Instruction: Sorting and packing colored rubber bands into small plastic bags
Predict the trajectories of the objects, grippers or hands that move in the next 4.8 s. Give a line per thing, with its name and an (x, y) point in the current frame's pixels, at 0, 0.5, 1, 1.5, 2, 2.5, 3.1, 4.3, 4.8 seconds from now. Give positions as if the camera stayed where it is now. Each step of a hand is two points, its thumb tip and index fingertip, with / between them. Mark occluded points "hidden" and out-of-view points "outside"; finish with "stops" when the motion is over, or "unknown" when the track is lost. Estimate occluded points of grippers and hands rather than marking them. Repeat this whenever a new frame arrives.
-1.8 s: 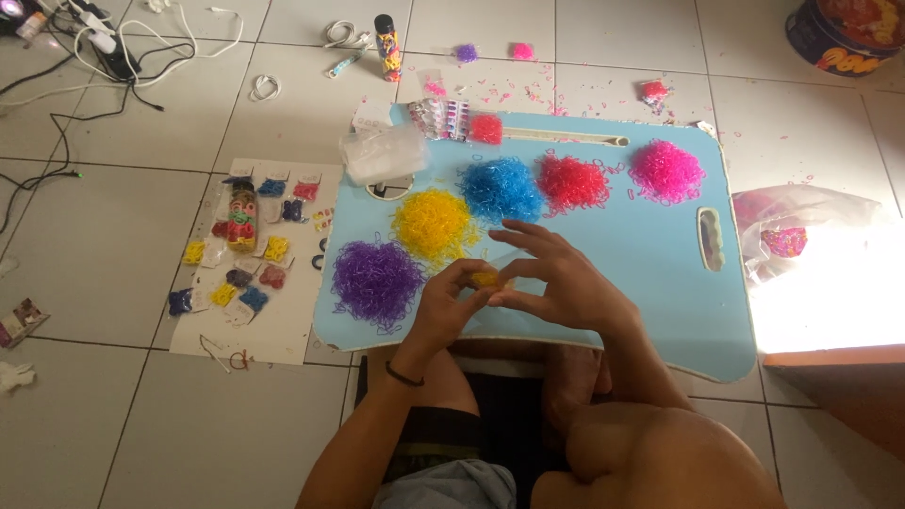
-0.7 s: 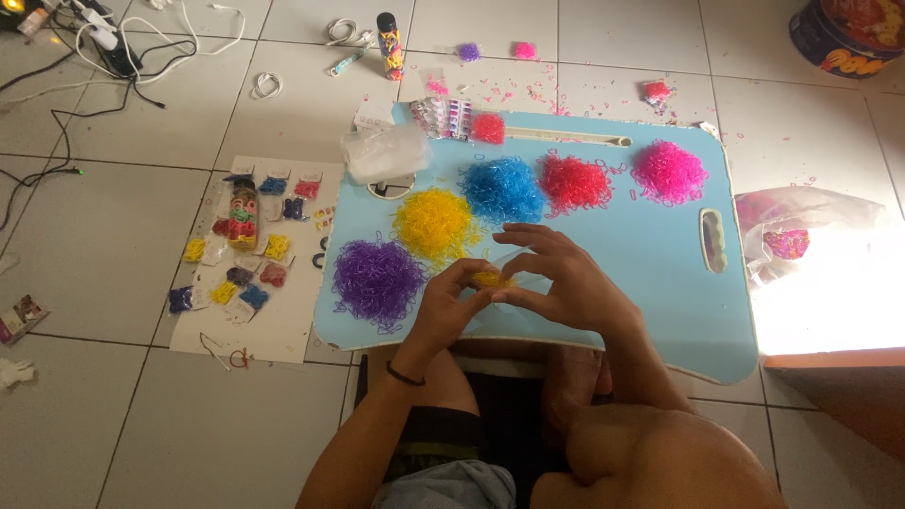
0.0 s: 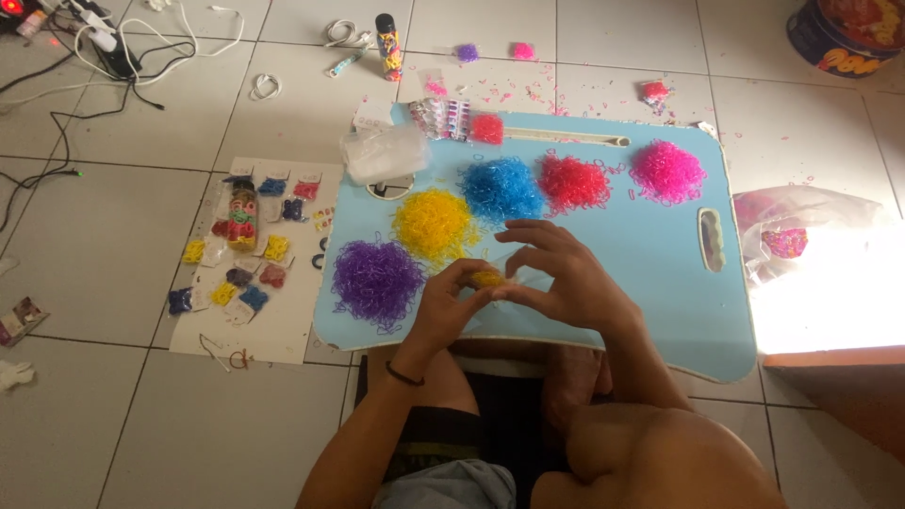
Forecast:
left hand: (500, 291)/(493, 267) (497, 292)/(494, 266) (497, 292)/(494, 266) (498, 294)/(495, 267) (496, 287)/(492, 265) (494, 287)/(491, 265) (503, 297)/(499, 271) (492, 281)/(483, 266) (487, 277)/(482, 268)
right hand: (496, 295)/(502, 281) (491, 301)/(486, 276) (494, 300)/(489, 276) (493, 305)/(485, 278) (508, 286)/(504, 275) (524, 280)/(521, 274) (511, 295)/(510, 287) (509, 275)/(505, 265) (506, 272)/(502, 267)

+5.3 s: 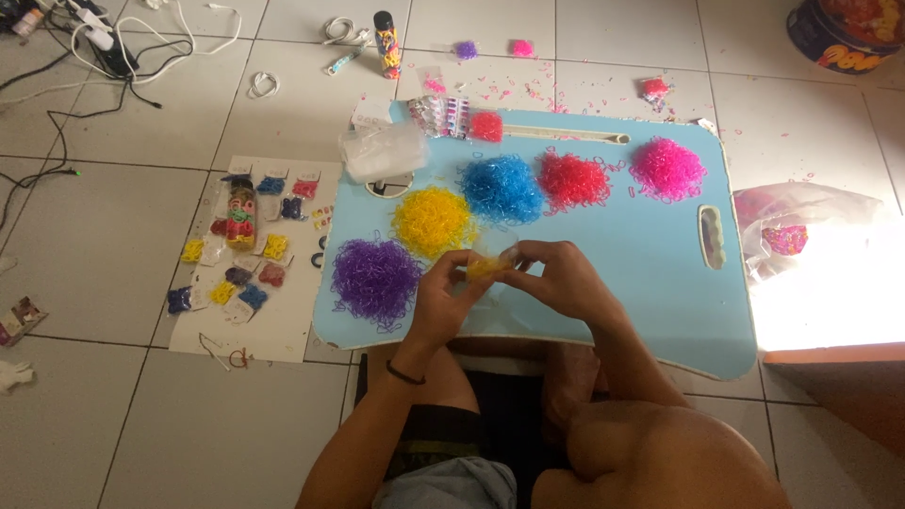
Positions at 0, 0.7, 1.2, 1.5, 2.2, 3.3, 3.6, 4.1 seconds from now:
small clear plastic bag of yellow rubber bands: (486, 264) (478, 251) (481, 254) (483, 255) (499, 264) (465, 244) stops
left hand: (490, 273)/(481, 259) (474, 264)/(465, 249) (476, 266)/(467, 252) (479, 266)/(471, 254) (493, 275)/(486, 260) (462, 259)/(449, 242) stops
right hand: (506, 276)/(503, 263) (497, 272)/(504, 263) (503, 262)/(507, 265) (525, 237)/(526, 240) (545, 218)/(534, 209) (483, 242)/(480, 235) (485, 239)/(481, 232) (491, 238)/(485, 233)

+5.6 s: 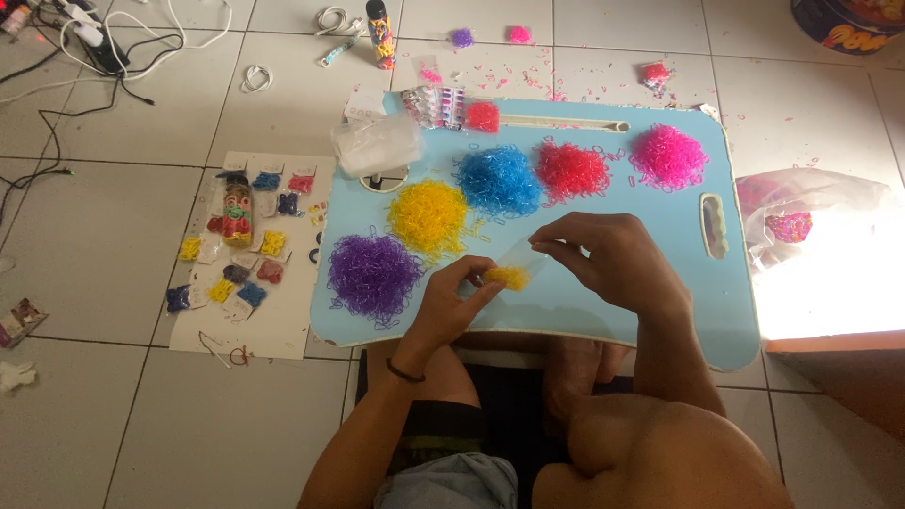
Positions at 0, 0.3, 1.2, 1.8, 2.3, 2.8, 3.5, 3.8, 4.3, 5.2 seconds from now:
small clear plastic bag of yellow rubber bands: (506, 274) (507, 276) (502, 279) (490, 263) (487, 259) (492, 264) (492, 267) (489, 269) (484, 272) (495, 273)
left hand: (496, 286)/(496, 270) (497, 287)/(496, 271) (500, 289)/(500, 274) (492, 275)/(484, 260) (483, 268)/(475, 269) (487, 272)/(480, 268) (489, 280)/(485, 269) (485, 284)/(480, 268) (481, 284)/(472, 268) (491, 284)/(481, 273)
right hand: (552, 248)/(535, 240) (555, 253)/(534, 244) (522, 291)/(509, 276) (507, 265)/(502, 257) (502, 269)/(500, 264) (509, 270)/(505, 261) (508, 281)/(505, 266) (691, 350)/(651, 329) (603, 386)/(599, 394) (471, 383)/(466, 379)

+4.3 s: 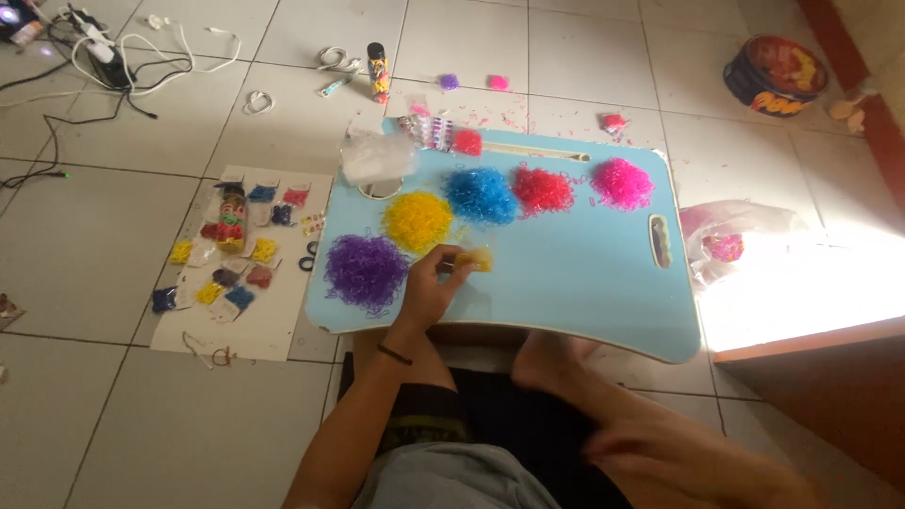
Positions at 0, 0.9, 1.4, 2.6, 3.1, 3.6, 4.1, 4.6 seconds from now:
right hand: (580, 388)/(576, 398) (458, 375)/(453, 372) (511, 399)/(526, 423) (465, 400)/(473, 425) (465, 392)/(478, 409) (527, 279)/(522, 284) (467, 249)/(470, 235) (465, 249)/(471, 238)

